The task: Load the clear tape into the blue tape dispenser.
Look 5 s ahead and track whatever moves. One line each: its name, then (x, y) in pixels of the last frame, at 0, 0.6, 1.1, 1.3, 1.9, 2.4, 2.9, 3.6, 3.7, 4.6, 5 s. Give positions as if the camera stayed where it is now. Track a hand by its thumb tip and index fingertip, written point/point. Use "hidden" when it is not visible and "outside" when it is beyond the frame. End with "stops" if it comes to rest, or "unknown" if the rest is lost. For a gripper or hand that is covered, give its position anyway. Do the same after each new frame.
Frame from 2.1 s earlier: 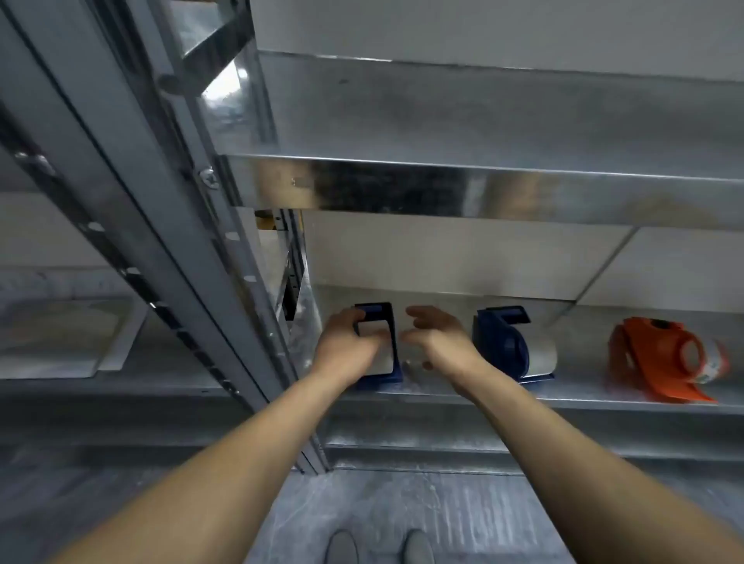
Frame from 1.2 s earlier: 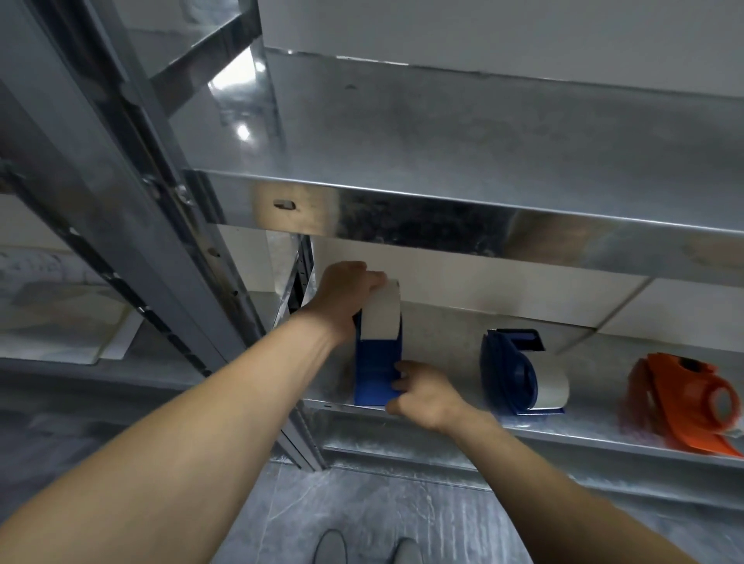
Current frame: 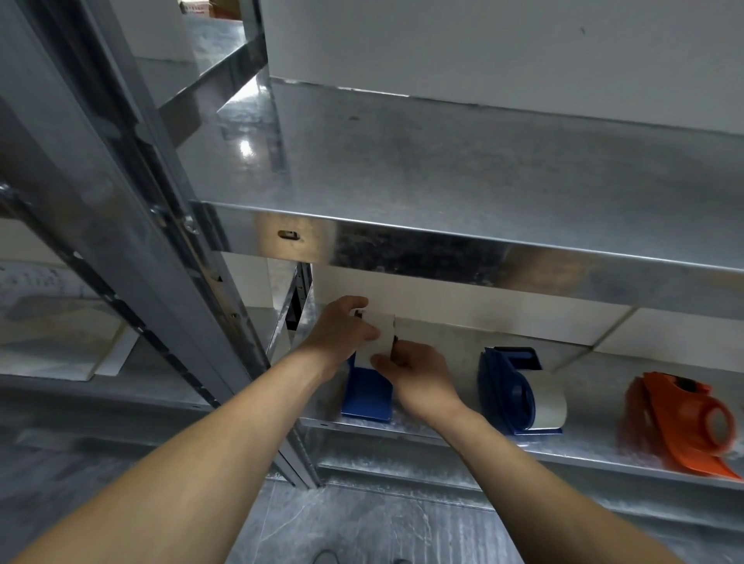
off-white tape roll: (375, 341) (418, 347) (436, 373) (437, 372) (432, 369) (429, 371) (429, 371) (429, 371) (429, 371) (429, 371) hidden
left hand: (378, 332)/(369, 300) (380, 312)/(375, 316) (371, 323)/(370, 303) (360, 328)/(368, 301) (357, 326)/(359, 301) (362, 316)/(352, 303) (370, 300)/(357, 280) (515, 361)/(487, 315) (571, 383)/(541, 331) outside outside
right hand: (376, 355)/(392, 376) (418, 354)/(429, 365) (437, 394)/(429, 384) (438, 393)/(429, 383) (419, 383)/(421, 380) (405, 366)/(413, 349) (406, 358)/(420, 339) (557, 415)/(551, 367) (627, 443)/(614, 387) outside outside

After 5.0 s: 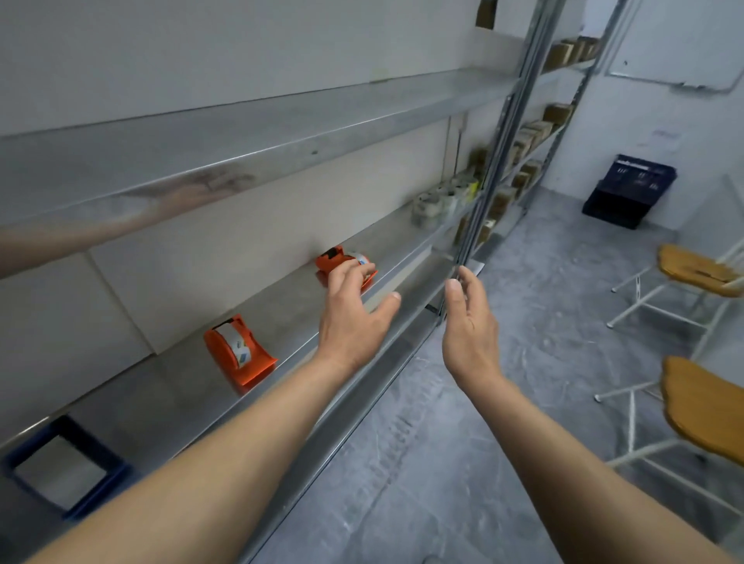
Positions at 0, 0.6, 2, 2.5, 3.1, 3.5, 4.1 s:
clear tape roll with label: (427, 209) (427, 209) (427, 209) (422, 207) (418, 214) (414, 195) (405, 213)
left hand: (395, 295)/(379, 270) (490, 223)/(467, 206) (449, 174)/(436, 167) (436, 176)/(417, 166) (431, 182)/(412, 176) (427, 179)/(417, 174) (424, 191)/(411, 190)
right hand: (453, 280)/(460, 264) (511, 229)/(527, 208) (459, 180)/(454, 169) (443, 195)/(430, 194) (427, 194)/(434, 200) (433, 175)/(433, 172) (429, 183)/(436, 189)

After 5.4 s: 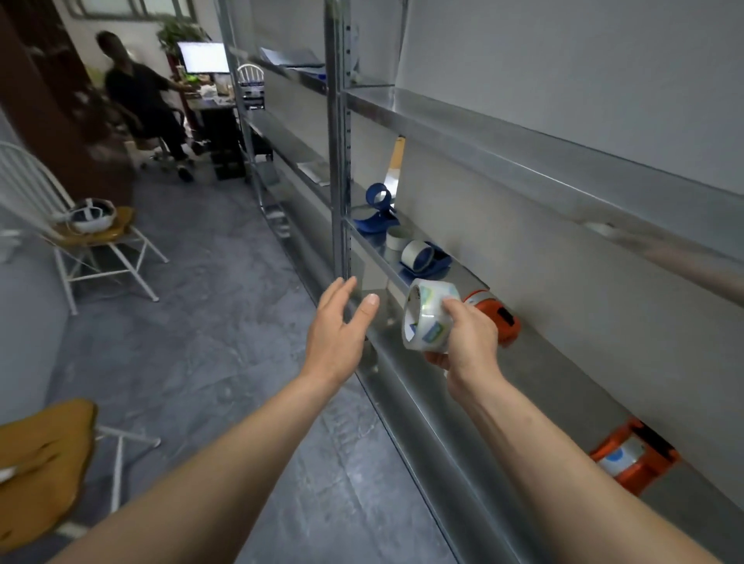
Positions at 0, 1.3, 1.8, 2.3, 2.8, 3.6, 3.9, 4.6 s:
clear tape roll with label: (429, 315) (302, 228) (326, 189) (349, 182) (353, 178) (374, 188) stops
left hand: (373, 294)/(356, 272) (251, 195)/(260, 199) (282, 153)/(289, 161) (320, 156)/(325, 157) (339, 153)/(348, 157) (369, 168)/(377, 169) (375, 176)/(383, 178) (378, 183)/(381, 179)
right hand: (442, 302)/(438, 310) (305, 209)/(301, 214) (327, 178)/(324, 183) (353, 173)/(349, 178) (363, 174)/(358, 175) (382, 183)/(379, 186) (383, 184)/(379, 185) (380, 190)/(379, 190)

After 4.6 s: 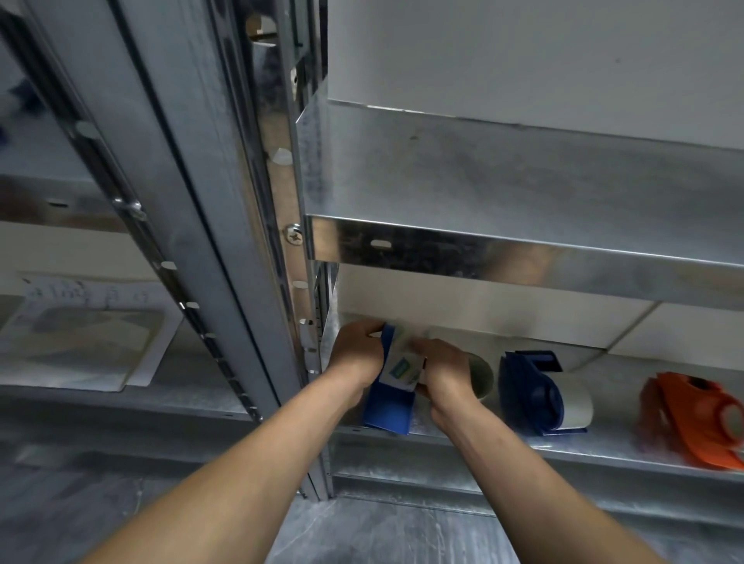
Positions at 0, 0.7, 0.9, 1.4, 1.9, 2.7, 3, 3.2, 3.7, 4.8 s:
blue tape dispenser: (389, 390) (397, 394) (397, 396) (395, 378) (395, 381) (395, 379) (396, 379) (396, 380) (415, 345) (447, 366)
clear tape roll with label: (403, 358) (403, 357) (404, 363) (398, 379) (398, 388) (397, 383) (398, 381) (396, 382) (396, 352) (422, 343)
left hand: (384, 334)/(402, 329) (390, 322)/(399, 338) (393, 338)/(398, 348) (388, 378)/(392, 380) (397, 381)/(400, 376) (404, 371)/(407, 380) (404, 366)/(407, 374) (397, 369)/(401, 369) (383, 342)/(387, 344) (385, 286)/(411, 319)
right hand: (412, 347)/(405, 348) (413, 335)/(394, 342) (416, 349)/(399, 351) (404, 383)/(400, 397) (405, 380)/(396, 389) (406, 350)/(397, 385) (409, 349)/(397, 382) (419, 348)/(393, 374) (457, 335)/(431, 348) (454, 408)/(435, 358)

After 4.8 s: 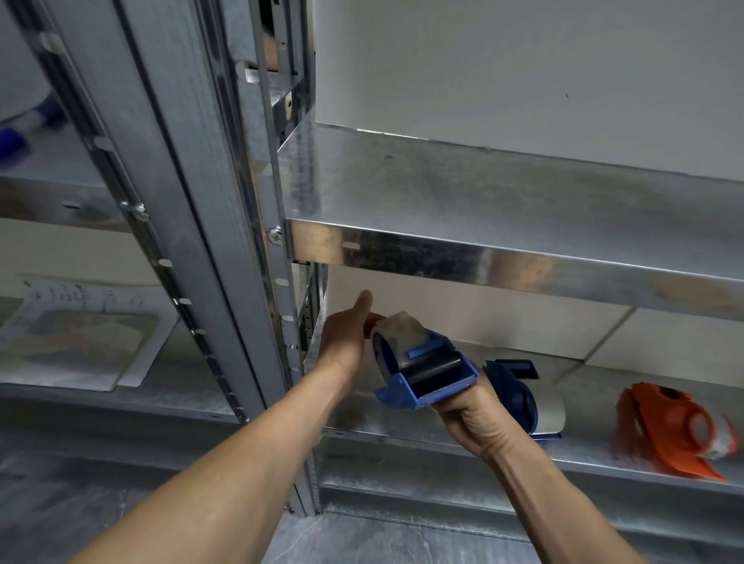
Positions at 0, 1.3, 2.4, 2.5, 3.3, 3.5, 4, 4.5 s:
blue tape dispenser: (425, 370) (416, 371) (402, 370) (406, 370) (399, 375) (400, 374) (403, 353) (401, 347)
clear tape roll with label: (400, 345) (380, 362) (395, 336) hidden hidden hidden hidden hidden
left hand: (367, 292)/(391, 323) (372, 304)/(375, 315) (389, 283)/(396, 301) (391, 278)/(401, 296) (383, 274)/(392, 284) (389, 281)/(397, 289) (401, 327)/(401, 334) (401, 328)/(404, 330)
right hand: (428, 407)/(412, 360) (417, 410)/(403, 365) (412, 404)/(401, 365) (412, 401)/(401, 368) (404, 398)/(397, 371) (403, 393)/(395, 367) (402, 351)/(393, 349) (409, 322)/(393, 333)

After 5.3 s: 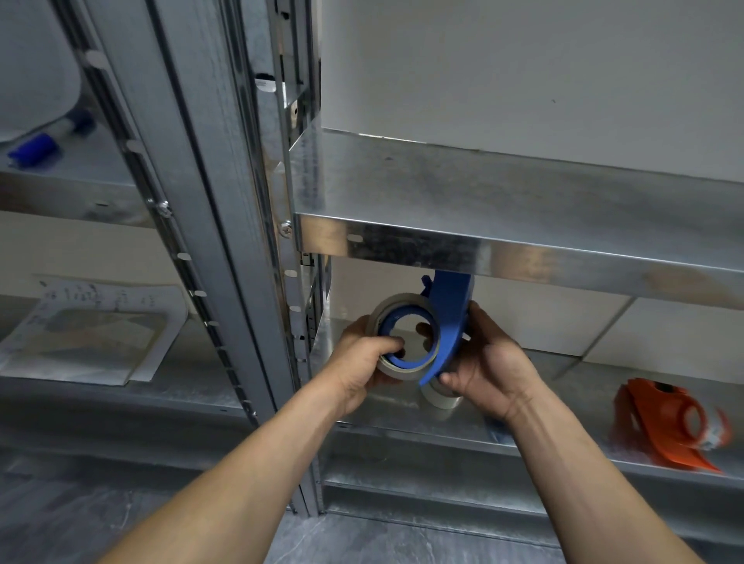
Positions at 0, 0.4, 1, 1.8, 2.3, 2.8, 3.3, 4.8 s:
blue tape dispenser: (435, 329) (426, 325) (395, 346) (367, 381) (366, 373) (365, 374) (363, 373) (377, 367)
clear tape roll with label: (403, 337) (396, 337) (378, 367) (365, 386) (365, 382) (364, 380) (363, 378) hidden
left hand: (402, 346)/(402, 331) (393, 340)/(386, 328) (386, 351)/(375, 337) (366, 367)/(359, 369) (364, 370)/(357, 361) (362, 367)/(351, 353) (363, 371)/(355, 359) (402, 384)/(379, 346)
right hand: (459, 305)/(427, 316) (458, 315)/(442, 302) (391, 363)/(404, 340) (375, 382)/(362, 380) (379, 376)/(373, 380) (383, 381)/(375, 379) (391, 385)/(401, 360) (426, 397)/(440, 368)

